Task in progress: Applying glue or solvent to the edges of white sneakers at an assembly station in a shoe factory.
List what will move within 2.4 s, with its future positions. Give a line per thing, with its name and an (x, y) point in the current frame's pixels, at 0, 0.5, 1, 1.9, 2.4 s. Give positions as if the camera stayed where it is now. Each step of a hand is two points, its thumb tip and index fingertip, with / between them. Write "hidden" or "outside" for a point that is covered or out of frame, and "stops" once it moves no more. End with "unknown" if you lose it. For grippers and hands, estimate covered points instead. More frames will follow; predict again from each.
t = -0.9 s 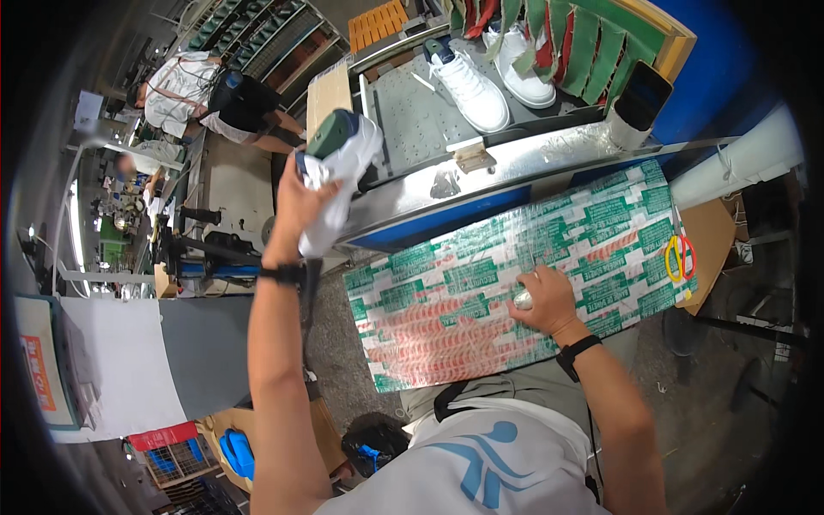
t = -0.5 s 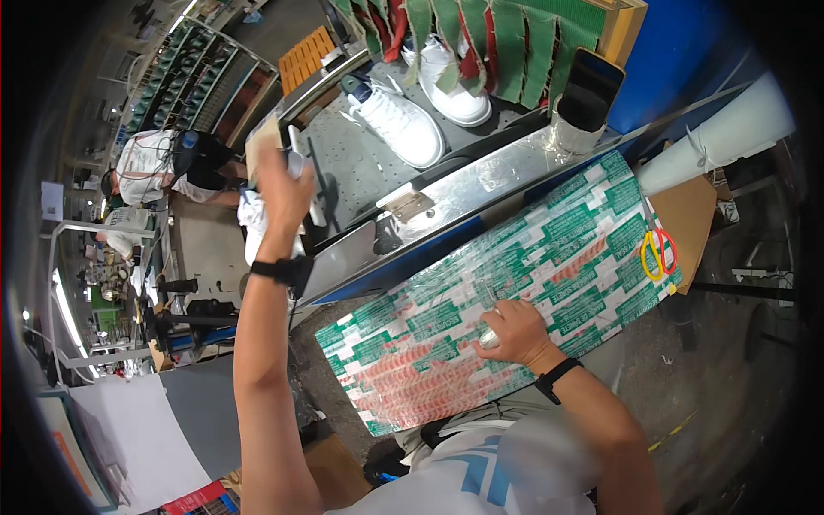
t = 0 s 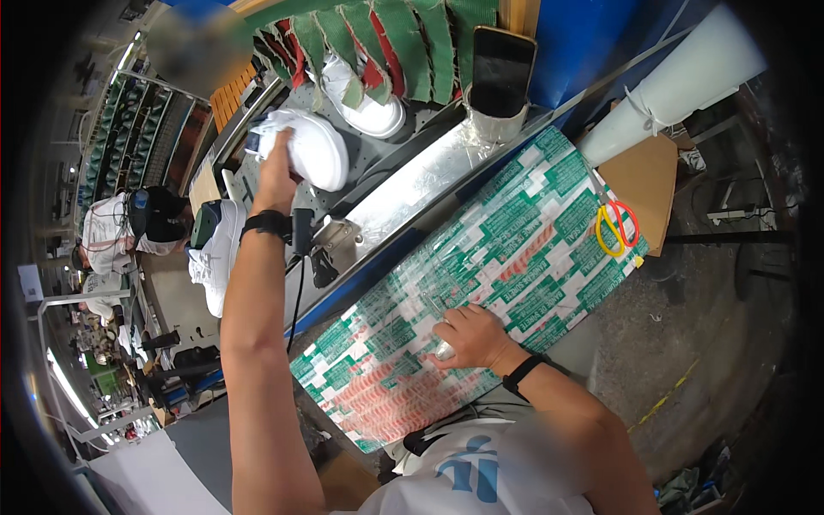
white sneaker with green last: (306, 147) (354, 345) (400, 376) (406, 368) (408, 369)
small white cloth wad: (444, 348) (446, 325) (446, 423) (441, 424) (462, 429)
left hand: (289, 126)/(296, 128) (365, 347)/(305, 316) (349, 375)/(362, 372) (372, 339)/(346, 305) (371, 334)/(357, 309)
right hand: (433, 355)/(448, 335) (439, 339)/(439, 301) (432, 428)/(411, 381) (432, 435)/(407, 393) (461, 432)/(423, 389)

